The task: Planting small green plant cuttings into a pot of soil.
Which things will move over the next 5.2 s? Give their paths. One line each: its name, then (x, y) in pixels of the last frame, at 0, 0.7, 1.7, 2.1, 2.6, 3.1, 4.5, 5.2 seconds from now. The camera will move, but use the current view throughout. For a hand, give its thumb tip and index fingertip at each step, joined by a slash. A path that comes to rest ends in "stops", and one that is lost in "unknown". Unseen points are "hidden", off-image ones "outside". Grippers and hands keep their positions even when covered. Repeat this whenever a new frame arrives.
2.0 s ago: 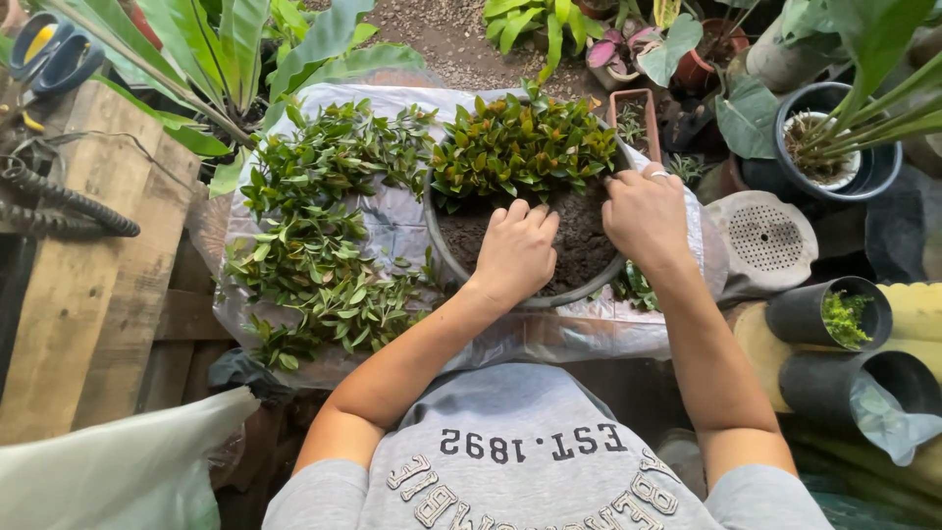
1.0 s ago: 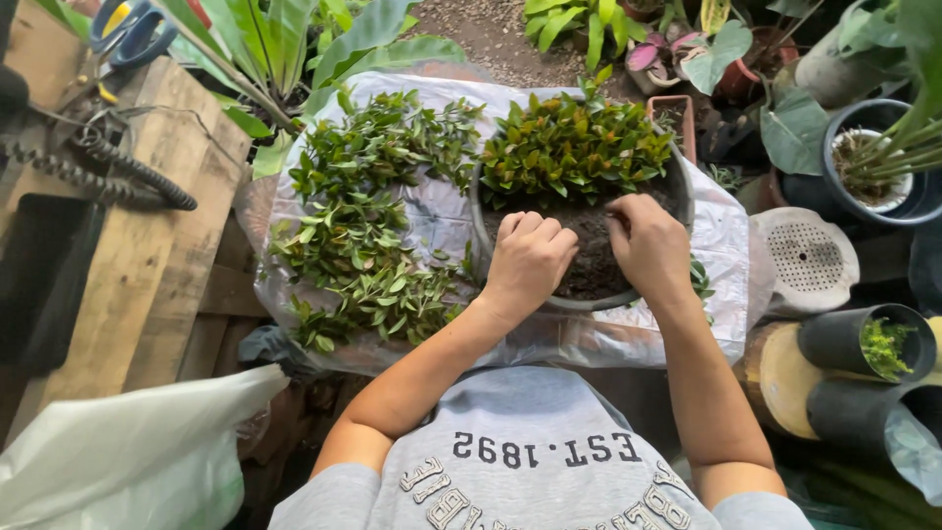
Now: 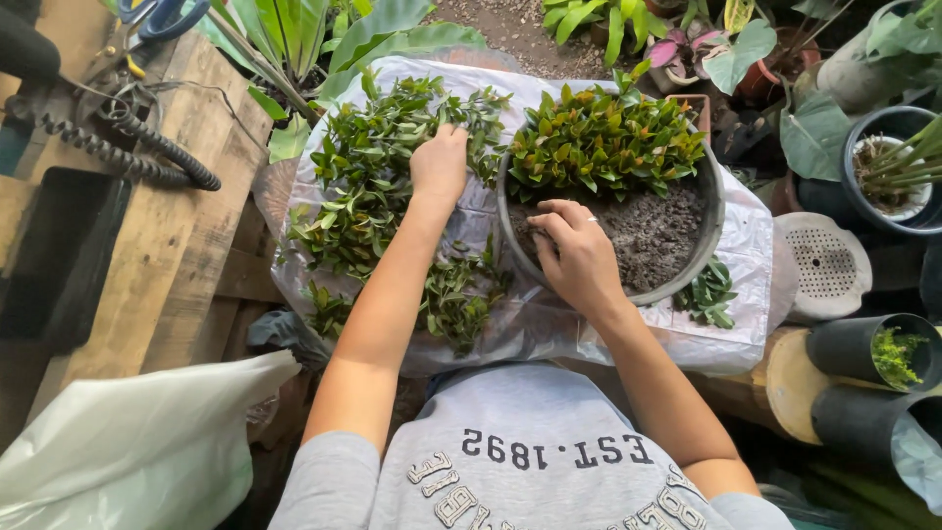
small green leafy cutting: hidden hidden hidden hidden hidden (523, 261) (556, 243) (560, 250)
bunch of loose green cuttings: (474, 130) (478, 153) (456, 185) (464, 213) (457, 196) (457, 196) hidden hidden
left hand: (455, 149)/(461, 139) (506, 110)/(497, 76) (478, 139)/(458, 123) (473, 203)/(483, 188) (509, 281)/(500, 262) (509, 271)/(506, 263) (577, 248)/(578, 240) (583, 253)/(576, 249)
right hand: (540, 240)/(537, 222) (541, 241)/(536, 223) (538, 244)/(535, 229) (559, 243)/(552, 230) (571, 262)/(565, 246) (554, 270)/(545, 251) (596, 242)/(604, 227) (601, 260)/(607, 256)

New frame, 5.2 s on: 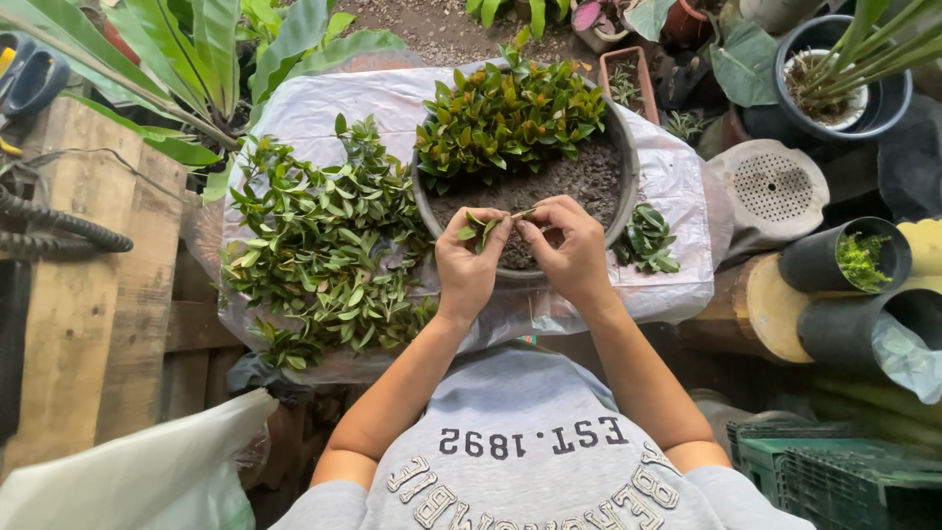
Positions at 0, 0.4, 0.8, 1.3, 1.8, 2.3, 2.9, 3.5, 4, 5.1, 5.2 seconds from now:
small green leafy cutting: (483, 225) (480, 225) (519, 209) (539, 216) (575, 219) (592, 210) (583, 137) (569, 141) stops
left hand: (505, 222)/(498, 220) (506, 223)/(499, 223) (532, 227)/(521, 196) (547, 235)/(535, 200) (546, 235)/(543, 213) (557, 229)/(561, 217) (521, 182)/(537, 146) (519, 183)/(535, 149) (524, 181)/(538, 155) (535, 169)/(545, 145) (539, 168)/(546, 148)
right hand: (524, 225)/(530, 220) (609, 203)/(609, 199) (652, 226)/(652, 208) (642, 225)/(648, 208) (563, 239)/(563, 211) (586, 223)/(587, 205) (571, 143)/(579, 129) (566, 148)/(566, 132) (563, 150)/(562, 132) (576, 159)/(586, 139) (580, 176)/(583, 167)

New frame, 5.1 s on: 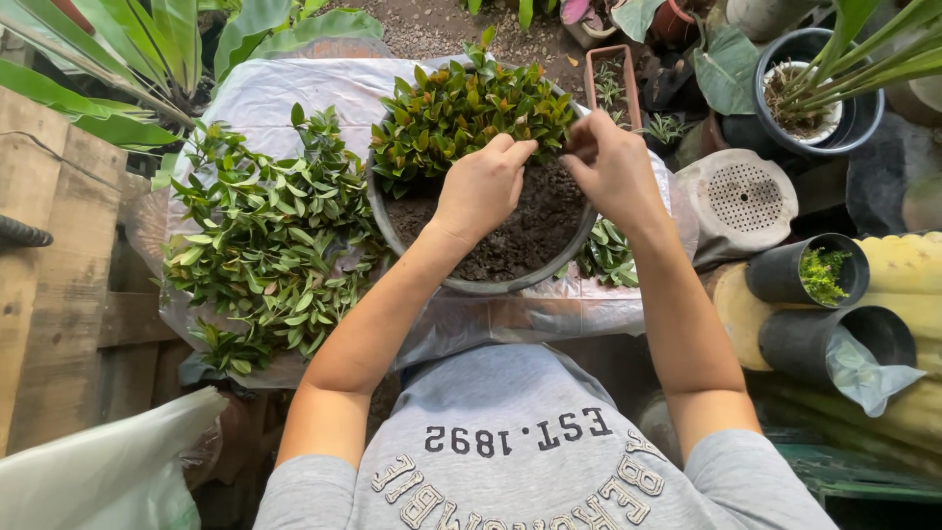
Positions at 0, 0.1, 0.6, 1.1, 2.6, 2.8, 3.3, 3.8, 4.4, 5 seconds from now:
left hand: (521, 167)/(532, 144) (526, 166)/(534, 147) (526, 171)/(520, 174) (516, 197)/(512, 192) (509, 216)/(503, 190) (508, 217)/(501, 198) (493, 217)/(493, 211) (332, 187)/(328, 185) (458, 207)/(454, 206) (480, 221)/(478, 198)
right hand: (563, 159)/(573, 139) (566, 176)/(569, 167) (554, 165)/(564, 158) (557, 167)/(562, 167) (538, 186)/(531, 171) (535, 186)/(530, 173) (524, 194)/(515, 184) (508, 214)/(503, 201) (492, 203)/(487, 191) (500, 201)/(510, 190)

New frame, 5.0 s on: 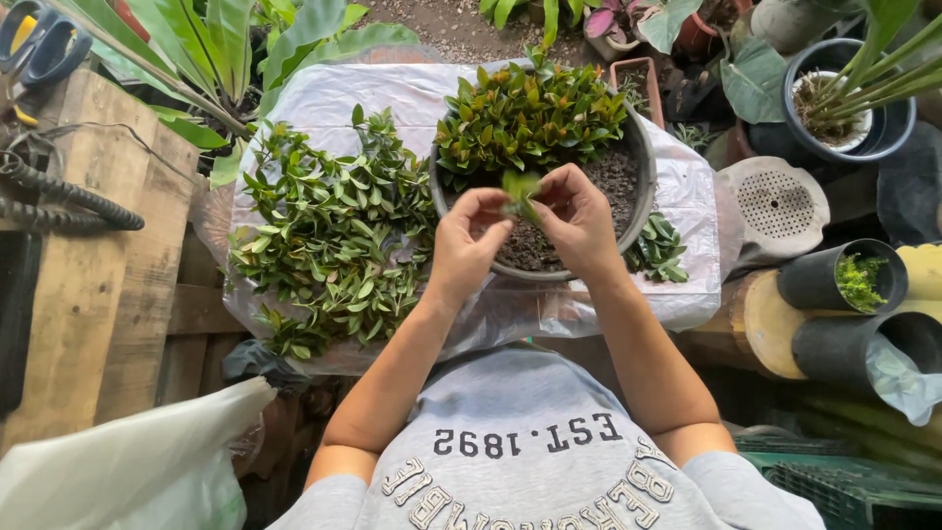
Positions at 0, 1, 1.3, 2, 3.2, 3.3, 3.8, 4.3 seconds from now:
small green leafy cutting: (520, 193) (507, 208) (480, 195) (504, 196) (537, 210) (541, 215) (561, 202) (568, 198)
left hand: (509, 223)/(508, 200) (502, 203)/(503, 199) (478, 190)/(481, 187) (500, 197)/(500, 196) (545, 211)/(545, 200) (548, 217)/(545, 202) (539, 220)/(535, 192) (542, 223)/(540, 215)
right hand: (529, 203)/(540, 193) (538, 203)/(546, 201) (567, 201)/(564, 197) (525, 205)/(530, 200) (634, 215)/(637, 204) (591, 224)/(592, 211) (562, 224)/(566, 202) (557, 211)/(561, 203)

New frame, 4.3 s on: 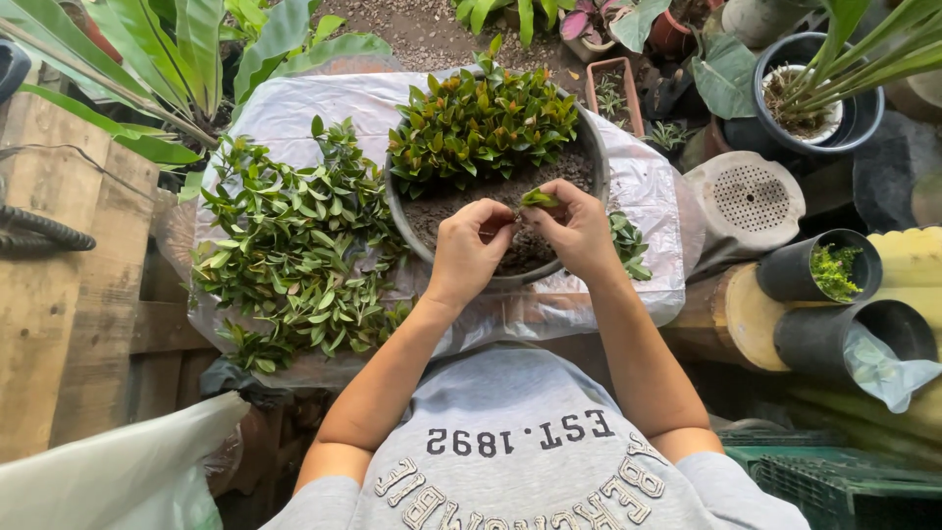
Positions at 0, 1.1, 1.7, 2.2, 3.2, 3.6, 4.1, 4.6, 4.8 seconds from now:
small green leafy cutting: (537, 199) (574, 143) (571, 147) (567, 150) hidden hidden hidden hidden hidden
left hand: (512, 225)/(510, 217) (534, 189)/(551, 144) (532, 190)/(550, 145) (532, 188)/(546, 146) (539, 195)/(534, 188) (540, 197)/(537, 185) (548, 193)/(542, 188) (555, 210)/(546, 198) (554, 209)/(550, 197)
right hand: (527, 212)/(531, 204) (576, 147)/(580, 133) (569, 153)/(570, 140) (565, 156)/(566, 145) (569, 176)/(571, 174) (575, 174)/(578, 168) (573, 173)/(577, 170) (576, 178)/(570, 168) (580, 178)/(572, 165)

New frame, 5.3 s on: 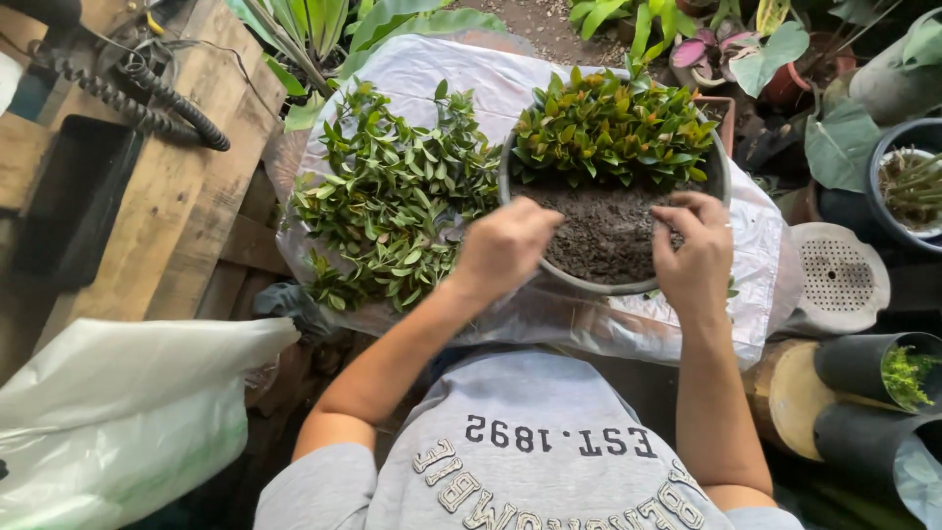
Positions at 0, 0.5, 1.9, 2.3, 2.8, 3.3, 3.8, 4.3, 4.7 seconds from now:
small green leafy cutting: hidden hidden (596, 176) (579, 208) (544, 173) (578, 214) (574, 202) (600, 221) (577, 189)
left hand: (549, 227)/(557, 222) (475, 98)/(481, 96) (600, 197)/(599, 187) (602, 224)/(596, 200) (573, 185)/(570, 178) (601, 239)/(604, 223) (599, 225)/(596, 213) (622, 242)/(622, 229) (606, 206)/(605, 195)
right hand: (659, 222)/(657, 209) (626, 240)/(631, 228) (598, 220)/(618, 198) (607, 228)/(610, 216) (627, 226)/(632, 224) (629, 221)/(624, 218) (633, 234)/(630, 222) (663, 262)/(665, 250) (771, 267)/(772, 257)

